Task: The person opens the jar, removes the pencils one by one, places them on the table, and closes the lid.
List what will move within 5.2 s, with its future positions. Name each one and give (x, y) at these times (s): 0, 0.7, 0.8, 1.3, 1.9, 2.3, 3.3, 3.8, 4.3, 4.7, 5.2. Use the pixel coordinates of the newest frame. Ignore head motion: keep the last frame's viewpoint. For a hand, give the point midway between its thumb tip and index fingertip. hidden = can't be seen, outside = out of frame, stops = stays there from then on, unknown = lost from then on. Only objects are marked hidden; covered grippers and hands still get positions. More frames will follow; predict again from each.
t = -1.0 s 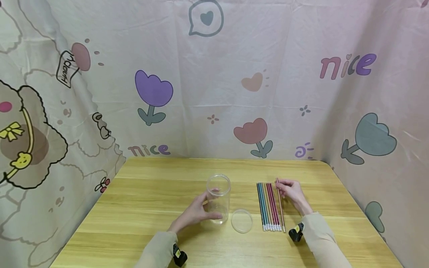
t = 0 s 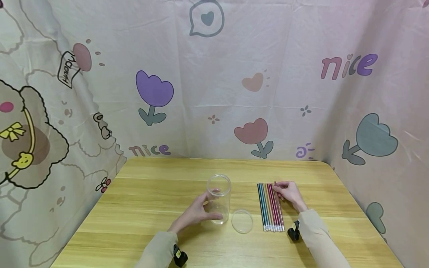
clear round jar lid: (242, 221) (242, 221) (242, 221) (242, 221) (242, 221) (242, 221) (242, 221) (243, 221) (245, 217) (247, 207) (249, 195)
left hand: (217, 206) (217, 206) (217, 206) (217, 206) (212, 204) (211, 201) (215, 198) stops
right hand: (271, 188) (271, 189) (271, 189) (272, 189) (273, 187) (265, 188) (240, 224) (239, 224) (242, 216) (244, 208) (245, 197)

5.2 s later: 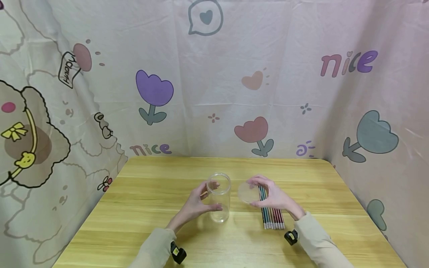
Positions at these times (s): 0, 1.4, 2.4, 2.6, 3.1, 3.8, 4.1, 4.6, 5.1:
clear round jar lid: (249, 193) (232, 178) (220, 180) stops
right hand: (245, 195) (228, 178) (218, 182) (217, 182) stops

